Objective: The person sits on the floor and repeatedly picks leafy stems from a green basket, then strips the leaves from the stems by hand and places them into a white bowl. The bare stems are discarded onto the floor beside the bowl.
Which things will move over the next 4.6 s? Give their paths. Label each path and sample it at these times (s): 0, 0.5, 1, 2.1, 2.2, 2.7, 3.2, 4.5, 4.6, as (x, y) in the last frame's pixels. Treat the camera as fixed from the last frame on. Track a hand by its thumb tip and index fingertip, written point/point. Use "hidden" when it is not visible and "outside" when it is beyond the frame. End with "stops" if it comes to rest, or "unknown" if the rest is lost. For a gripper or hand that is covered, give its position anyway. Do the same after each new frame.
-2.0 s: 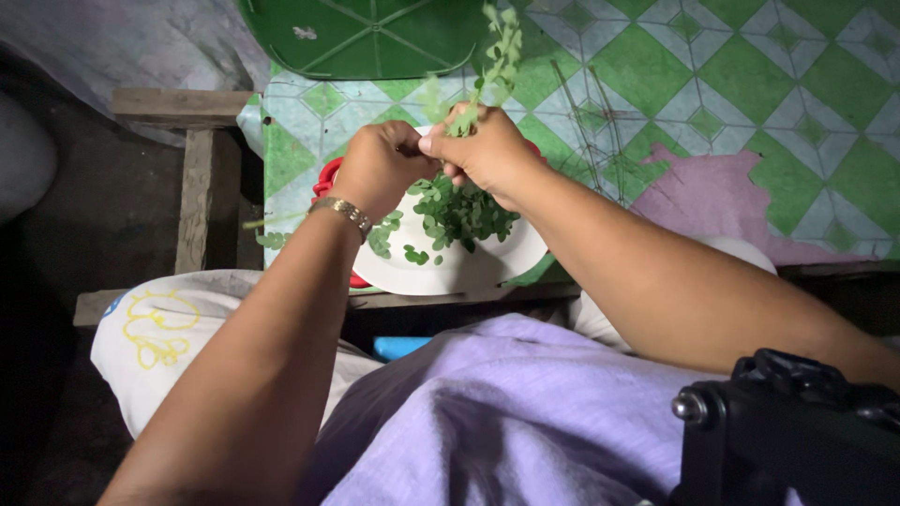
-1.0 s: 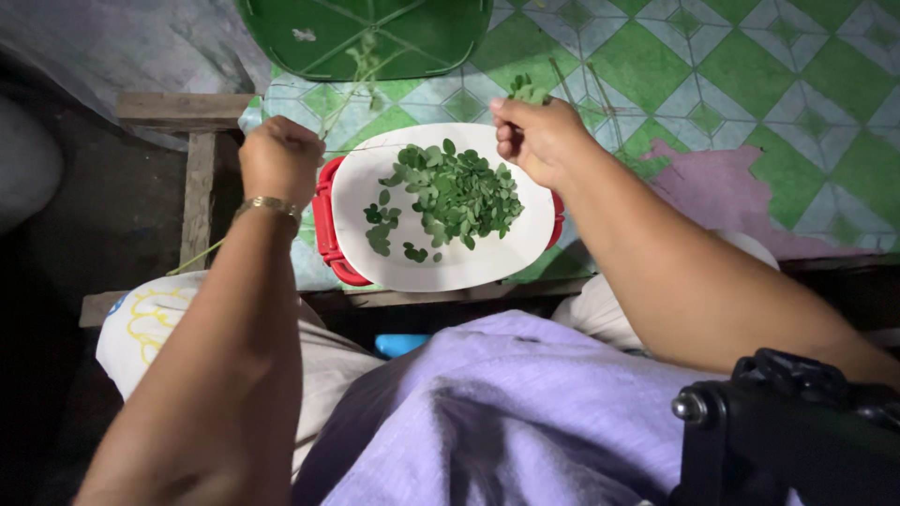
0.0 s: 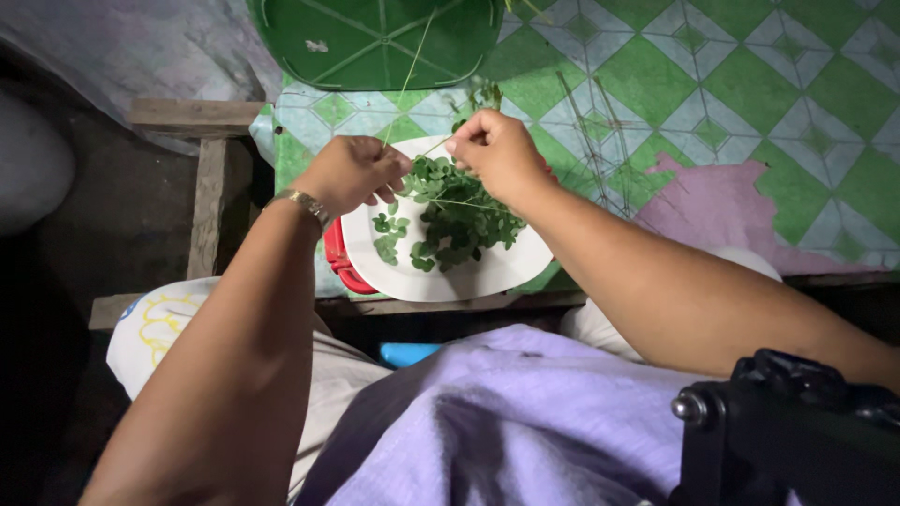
leafy moringa stem: (387, 152) (376, 171) (314, 167) (382, 188) (379, 186) (319, 167) (350, 163) (350, 138) (371, 146)
left hand: (401, 168)/(405, 173) (384, 163)/(390, 165) (330, 150)/(337, 146) (396, 186)/(397, 183) (386, 188)/(388, 185) (334, 157)/(333, 161) (373, 147)/(369, 150) (373, 111)/(369, 120) (393, 107)/(391, 118)
right hand: (446, 146)/(454, 145) (448, 163)/(452, 163) (474, 168)/(478, 166) (437, 180)/(437, 172) (441, 179)/(441, 171) (461, 181)/(463, 178) (450, 134)/(451, 114) (445, 165)/(434, 172) (427, 182)/(414, 190)

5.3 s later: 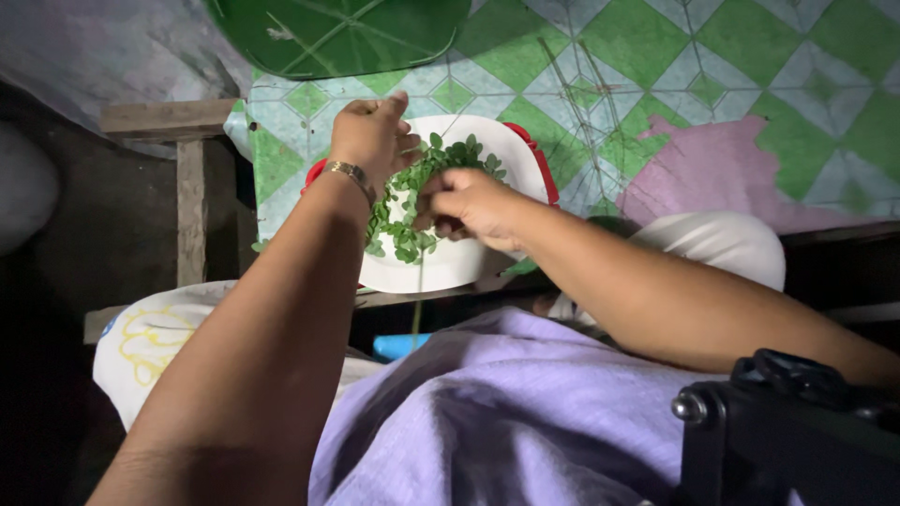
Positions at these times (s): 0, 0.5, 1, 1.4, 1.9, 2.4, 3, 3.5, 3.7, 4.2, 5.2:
leafy moringa stem: (423, 225) (589, 131) (584, 133) hidden hidden hidden hidden hidden hidden hidden hidden
leafy moringa stem: hidden hidden hidden outside outside outside (330, 38) (346, 84) (373, 96) (386, 98) (362, 112)
left hand: (398, 96)/(395, 109) (385, 142)/(383, 151) (371, 149)/(370, 158) (368, 150)/(372, 156) (367, 145)/(371, 153) (367, 143)/(369, 149) (347, 79)/(352, 73) (367, 114)/(358, 105) (393, 139)/(388, 134) (398, 154)/(390, 143) (375, 160)/(362, 148)
right hand: (432, 202)/(425, 198) (578, 132)/(576, 131) (601, 89)/(626, 80) outside (456, 16)/(453, 7) (447, 44)/(435, 39) (404, 104)/(395, 95) (396, 118)/(396, 94) (394, 131)/(383, 106) (402, 148)/(409, 136) (406, 166)/(410, 162)

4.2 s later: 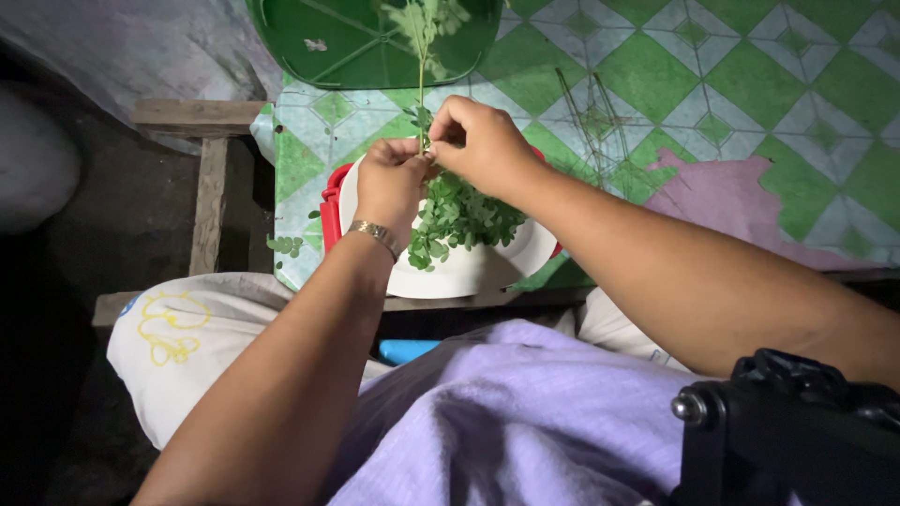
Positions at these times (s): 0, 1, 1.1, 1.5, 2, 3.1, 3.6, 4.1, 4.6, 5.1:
leafy moringa stem: (422, 101) (395, 113) (393, 114) (301, 107) (333, 113) (416, 126) (399, 136) (360, 124) (441, 118) (442, 115)
left hand: (426, 157)/(419, 145) (401, 161)/(389, 148) (398, 160)/(386, 148) (323, 150)/(313, 144) (337, 129)/(359, 135) (417, 165)/(416, 166) (390, 180)/(389, 179) (359, 164)/(357, 161) (423, 194)/(428, 183) (420, 135)/(424, 153)
right hand: (433, 151)/(442, 139) (433, 169)/(437, 166) (432, 170)/(437, 168) (474, 164)/(478, 161) (441, 163)/(440, 158) (428, 149)/(429, 145) (462, 140)/(468, 134) (471, 180)/(474, 167) (454, 108)/(462, 105) (451, 129)/(455, 130)

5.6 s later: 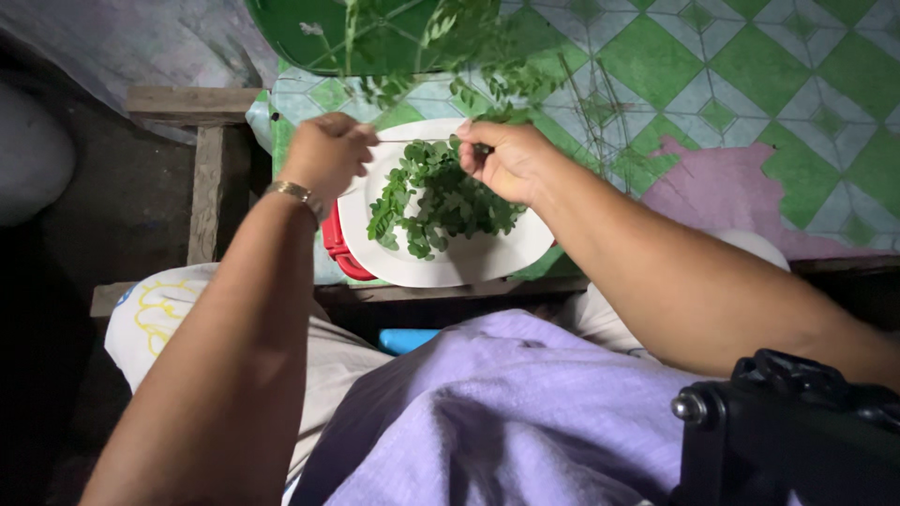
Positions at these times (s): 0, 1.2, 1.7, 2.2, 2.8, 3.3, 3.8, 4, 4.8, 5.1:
leafy moringa stem: (368, 112) (459, 153) (454, 192) (453, 202) (441, 207) (379, 216) (397, 187) (402, 186) (403, 154) (390, 155)
left hand: (366, 129)/(370, 140) (414, 140)/(419, 162) (413, 178)/(411, 190) (406, 184)/(409, 194) (393, 188)/(398, 197) (337, 191)/(343, 197) (362, 165)/(360, 173) (369, 149)/(366, 152) (402, 149)/(404, 155) (380, 146)/(376, 153)
right hand: (465, 130)/(469, 127) (455, 132)/(434, 133) (444, 146)/(446, 144) (433, 160)/(436, 158) (455, 156)/(458, 163) (498, 139)/(500, 133) (427, 171)/(422, 175) (415, 192)/(410, 189) (415, 161)/(419, 156) (433, 157)/(437, 154)

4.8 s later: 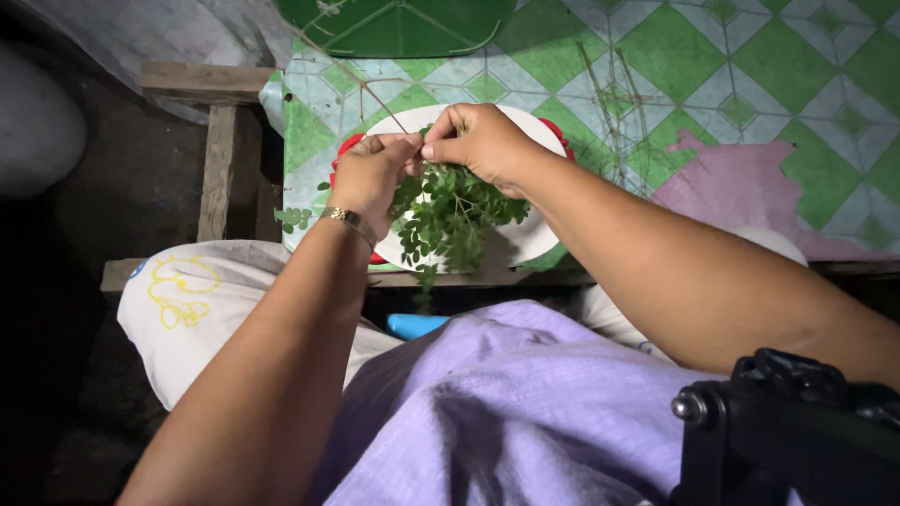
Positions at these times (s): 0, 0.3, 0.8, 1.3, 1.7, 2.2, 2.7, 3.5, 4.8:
leafy moringa stem: (415, 143) (401, 145) (291, 102) (340, 131) (272, 132) (223, 129) (326, 89) (244, 116) (262, 106)
left hand: (414, 138)/(416, 145) (392, 135)/(387, 142) (327, 98)/(315, 103) (401, 123)/(392, 128) (312, 111)/(313, 109) (279, 111)/(283, 118) (360, 110)/(356, 110) (292, 118)/(289, 118) (315, 115)/(306, 116)
right hand: (427, 152)/(431, 146) (445, 147)/(450, 145) (488, 127)/(492, 122) (417, 142)/(428, 137) (430, 144)/(436, 142) (449, 126)/(455, 119) (417, 145)/(422, 138) (451, 143)/(457, 141) (449, 141)/(456, 126)

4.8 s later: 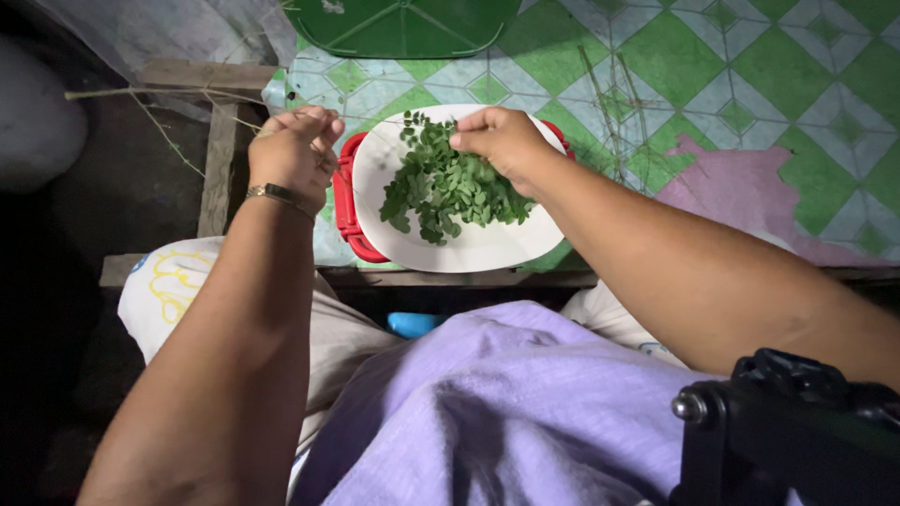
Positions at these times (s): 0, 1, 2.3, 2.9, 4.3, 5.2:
leafy moringa stem: (267, 104) (233, 120) (450, 72) (619, 120) hidden hidden
left hand: (320, 113)/(311, 114) (298, 122)/(294, 119) (542, 157)/(537, 162) (481, 151)/(477, 155) (431, 126)/(433, 136) (384, 57)/(395, 66)
right hand: (453, 141)/(460, 126) (448, 140)/(454, 139) (528, 126)/(522, 123) (638, 126)/(681, 125) outside (440, 140)/(430, 132)

